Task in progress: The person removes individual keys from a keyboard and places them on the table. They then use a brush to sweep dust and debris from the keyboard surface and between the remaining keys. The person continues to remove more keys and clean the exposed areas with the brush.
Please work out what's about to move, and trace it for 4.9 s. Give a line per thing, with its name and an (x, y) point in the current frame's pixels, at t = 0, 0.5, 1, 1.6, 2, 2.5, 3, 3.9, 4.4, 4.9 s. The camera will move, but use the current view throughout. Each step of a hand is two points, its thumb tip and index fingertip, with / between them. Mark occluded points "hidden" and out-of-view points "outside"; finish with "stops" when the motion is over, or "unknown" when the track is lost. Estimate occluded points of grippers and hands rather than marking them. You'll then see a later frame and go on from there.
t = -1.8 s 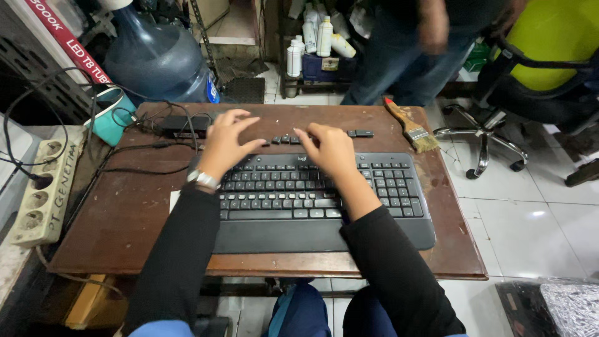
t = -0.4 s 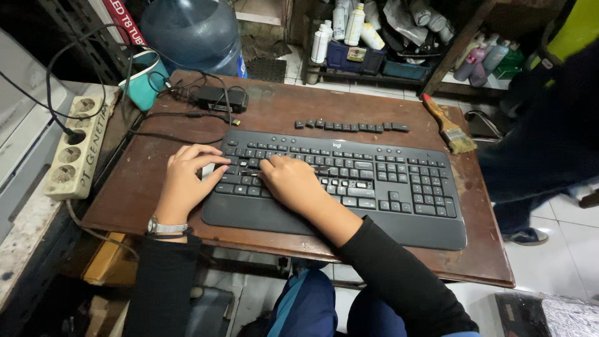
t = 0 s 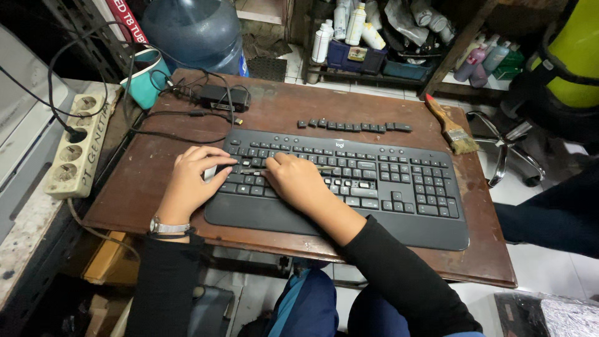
wooden paintbrush with red tip: (450, 126) (450, 126) (450, 126) (450, 126) (450, 126) (450, 126) (450, 120) (522, 77) (289, 140) (299, 138)
thin metal tweezers: (259, 172) (257, 170) (297, 150) (355, 120) (392, 110) (428, 129) (460, 173) (456, 168) stops
black Caps Lock keycap: (235, 168) (235, 168) hidden hidden hidden (292, 121) (287, 124) stops
left hand: (229, 171)/(235, 163) (229, 172)/(237, 163) (231, 173)/(237, 164) (249, 169)/(232, 160) (295, 116)/(284, 115) (300, 114)/(283, 118) (244, 100)/(240, 103) (240, 134)/(244, 136) (251, 209)/(217, 155) (247, 205)/(203, 151)
right hand: (269, 175)/(275, 171) (269, 173)/(272, 172) (285, 147)/(291, 149) (352, 125)/(357, 129) (384, 116)/(387, 119) (415, 134)/(416, 131) (455, 147)/(452, 145) (494, 104)/(528, 97) (275, 169)/(295, 162) (291, 171)/(307, 159)

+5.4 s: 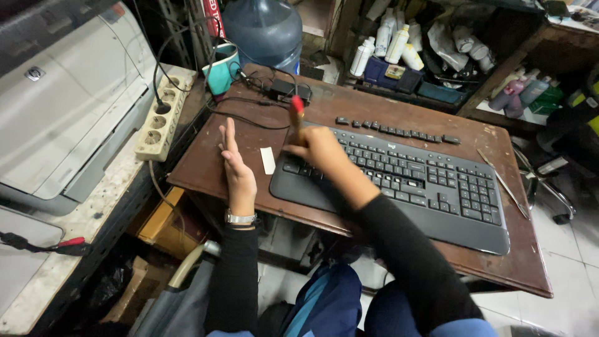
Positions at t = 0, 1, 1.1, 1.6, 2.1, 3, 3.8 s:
wooden paintbrush with red tip: (297, 129) (353, 159) (407, 161) (314, 170) (543, 159) (525, 172) (429, 167)
left hand: (221, 152)/(228, 118) (320, 193)/(301, 138) (320, 192)/(301, 137) (320, 195)/(302, 136) (323, 194)/(306, 139) (324, 194)/(308, 144) (318, 193)/(295, 132)
right hand: (287, 152)/(302, 147) (340, 172)/(351, 167) (386, 177)/(399, 178) (318, 176)/(319, 165) (508, 166)/(526, 175) (523, 183)/(529, 166) (421, 186)/(441, 180)

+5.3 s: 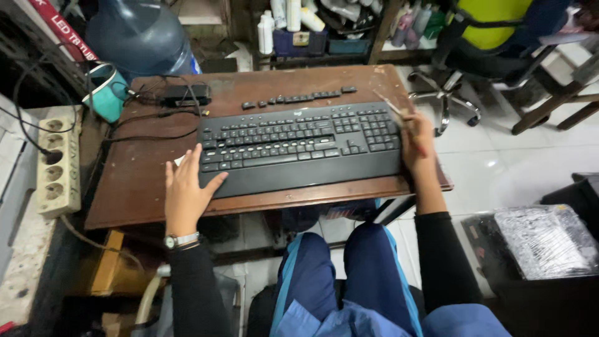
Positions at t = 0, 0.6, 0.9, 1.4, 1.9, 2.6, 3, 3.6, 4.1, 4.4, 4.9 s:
wooden paintbrush with red tip: (414, 135) (396, 139) (394, 139) (393, 137) (375, 139) (407, 96) (386, 57) (366, 70) (358, 64) stops
thin metal tweezers: (393, 108) (393, 108) (393, 108) (393, 108) (393, 108) (393, 108) (393, 108) (393, 108) (393, 108) (380, 98) (372, 71)
left hand: (228, 174)/(199, 143) (225, 170)/(201, 144) (225, 170)/(197, 145) (225, 173)/(195, 146) (224, 171)/(192, 147) (247, 99)/(242, 85) (323, 150)/(318, 153) (227, 49)/(236, 61) (228, 86)/(228, 93) (233, 87)/(229, 97) (244, 90)/(241, 99)
right hand: (404, 131)/(404, 118) (389, 131)/(391, 119) (389, 132)/(390, 120) (397, 135)/(397, 122) (390, 135)/(389, 122) (415, 111)/(415, 101) (399, 89)/(399, 85) (377, 94)/(375, 83) (398, 106)/(405, 107) (398, 116)/(399, 115) (385, 88)/(389, 95)

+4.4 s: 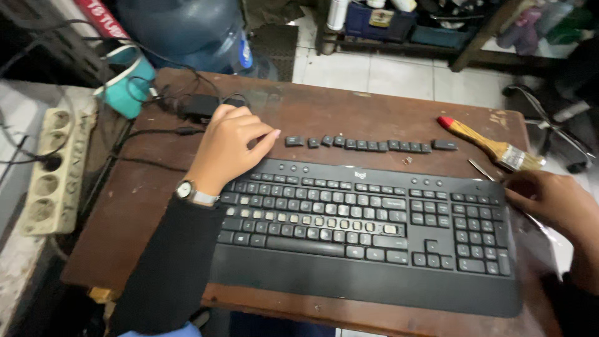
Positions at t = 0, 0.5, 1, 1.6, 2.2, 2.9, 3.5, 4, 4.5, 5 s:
wooden paintbrush with red tip: (489, 146) (489, 146) (489, 146) (489, 146) (500, 145) (593, 256) (571, 261) (536, 278) (516, 267) (540, 239)
thin metal tweezers: (501, 187) (522, 160) (493, 172) (574, 218) stops
wide black Enter keycap: (445, 145) (445, 145) (445, 145) (485, 148) (416, 197) (425, 223) (428, 234) (413, 211) (408, 201) (415, 217)
left hand: (276, 132)/(267, 143) (290, 143)/(283, 152) (290, 143)/(285, 150) (342, 159)/(351, 148) (421, 222)/(418, 168) (429, 253)/(438, 194) (433, 260)/(445, 205) (415, 232)/(426, 183) (408, 222)/(413, 184) (414, 237)/(424, 192)
right hand: (508, 194)/(508, 190) (510, 165)/(512, 175) (478, 170)/(467, 161) (475, 160)/(480, 144) (479, 146)/(491, 117) (530, 278)/(557, 243) (488, 258)/(531, 232) (456, 267)/(491, 254) (447, 272)/(482, 249) (465, 236)/(509, 218)

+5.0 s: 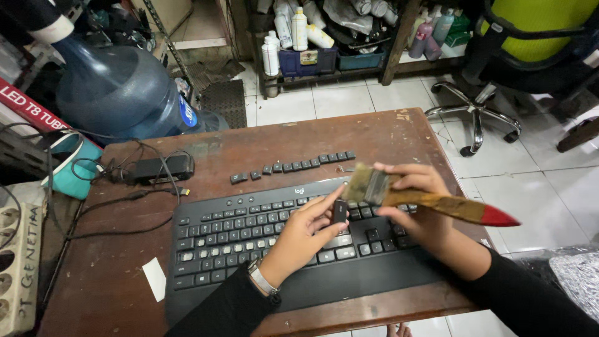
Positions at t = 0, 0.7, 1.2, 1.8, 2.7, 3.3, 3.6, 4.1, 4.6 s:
wooden paintbrush with red tip: (421, 198) (395, 248) (399, 242) (417, 205) (411, 225) (409, 244) (427, 242) (408, 255) (408, 235)
wide black Enter keycap: (340, 212) (324, 216) (324, 216) (334, 209) (321, 200) (329, 213) (334, 210) (335, 212) (330, 217)
left hand: (342, 228)/(340, 189) (335, 219)/(341, 205) (332, 224)/(338, 211) (335, 219)/(337, 201) (325, 207)/(323, 203) (321, 226)/(336, 198) (324, 221)/(325, 180) stops
right hand: (373, 214)/(397, 189) (360, 255)/(366, 235) (358, 247)/(360, 231) (379, 204)/(388, 190) (372, 240)/(378, 212) (366, 258)/(375, 226) (382, 247)/(394, 212) (365, 264)/(373, 234) (367, 244)/(375, 213)

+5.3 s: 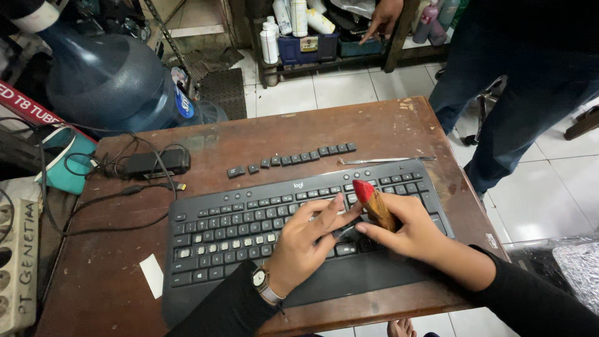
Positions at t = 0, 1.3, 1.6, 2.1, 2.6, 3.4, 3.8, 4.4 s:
wooden paintbrush with red tip: (378, 212) (446, 234) (416, 280) (411, 255) (406, 278) (421, 259) stops
wide black Enter keycap: (344, 227) (351, 233) (337, 243) (341, 237) (341, 232) (340, 225) (331, 216) (328, 215)
left hand: (330, 229)/(340, 198) (356, 244)/(358, 230) (351, 247)/(356, 203) (351, 247)/(352, 199) (343, 255)/(359, 204) (349, 233)/(343, 194) (340, 220)/(345, 210) (338, 219)/(341, 208)
right hand: (358, 228)/(361, 214) (425, 252)/(406, 248) (378, 280)/(378, 278) (383, 254)/(382, 258) (387, 292)/(371, 279) (390, 245)/(379, 254) (399, 252)/(397, 249) (401, 255)/(400, 253)

